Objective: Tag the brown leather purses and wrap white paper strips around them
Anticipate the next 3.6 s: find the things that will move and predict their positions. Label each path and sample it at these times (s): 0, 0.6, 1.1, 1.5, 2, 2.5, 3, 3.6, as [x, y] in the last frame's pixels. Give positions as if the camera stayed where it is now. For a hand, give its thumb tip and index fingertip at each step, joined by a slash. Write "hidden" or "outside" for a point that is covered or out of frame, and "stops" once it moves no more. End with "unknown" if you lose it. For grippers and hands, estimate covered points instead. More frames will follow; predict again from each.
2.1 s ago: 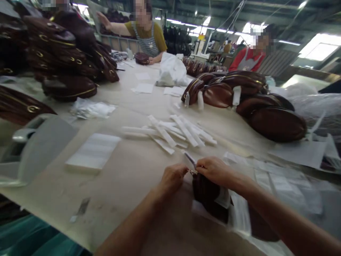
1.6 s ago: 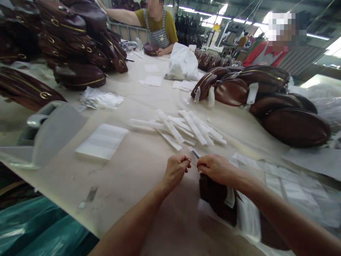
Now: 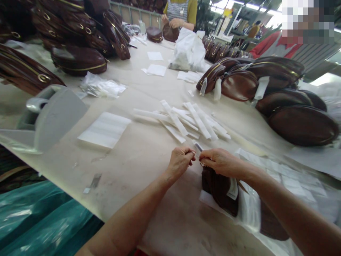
brown cardboard hang tag: hidden hidden hidden [226, 185] [198, 171] [203, 155] stops
left hand: [193, 154]/[196, 156] [200, 161]/[203, 163] [200, 165]/[200, 165] [198, 155]/[196, 154] [195, 149]/[193, 149] [193, 146]/[190, 148] [192, 150]/[193, 147] [198, 152]/[199, 144]
right hand: [205, 161]/[201, 168] [205, 161]/[204, 168] [206, 161]/[204, 168] [214, 175]/[208, 166] [207, 174]/[197, 168] [207, 160]/[204, 164] [205, 155]/[205, 162] [203, 150]/[201, 157]

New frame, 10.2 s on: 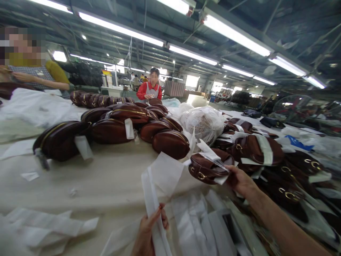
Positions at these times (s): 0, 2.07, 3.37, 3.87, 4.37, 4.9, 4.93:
brown leather purse with white wrap: [210, 166] [254, 153] stops
bunch of white paper strips: [155, 217] hidden [155, 209] [157, 218] [153, 218] [148, 218] [149, 218]
white paper sheet: [168, 173] hidden [173, 196] [168, 198] [180, 184] [175, 192] [176, 191]
few white paper strips: hidden hidden [218, 150] [189, 187] [173, 216] [169, 224] [171, 222]

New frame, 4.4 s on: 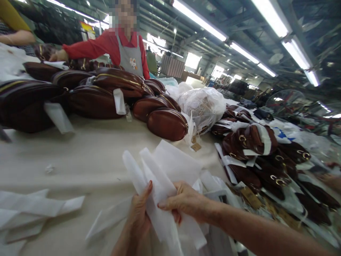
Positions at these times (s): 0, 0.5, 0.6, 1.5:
white paper sheet: [178, 165] [173, 173] [175, 173] [170, 171]
few white paper strips: [172, 198] [167, 205] [169, 203] hidden
left hand: [154, 181]/[158, 186] [153, 188]/[154, 186] [153, 187]/[154, 185] [149, 190]/[154, 184]
right hand: [160, 208]/[165, 208] [158, 208]/[158, 208] [159, 203]/[160, 204] [174, 181]/[174, 164]

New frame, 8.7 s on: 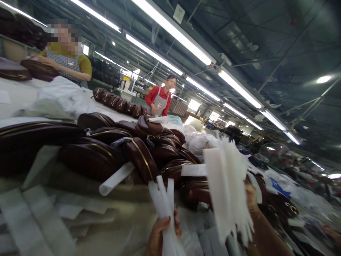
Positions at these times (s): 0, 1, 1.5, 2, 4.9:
bunch of white paper strips: [166, 217] [169, 228] [167, 217] [165, 208] [165, 206]
stack of white paper sheets: [226, 188] [201, 210] [186, 195] [201, 170] [176, 112]
left hand: [170, 218]/[174, 214] [170, 235]/[180, 227] unknown
right hand: [231, 174]/[226, 179] [208, 209]/[213, 208] [182, 210]/[184, 202] [202, 175]/[204, 170] unknown

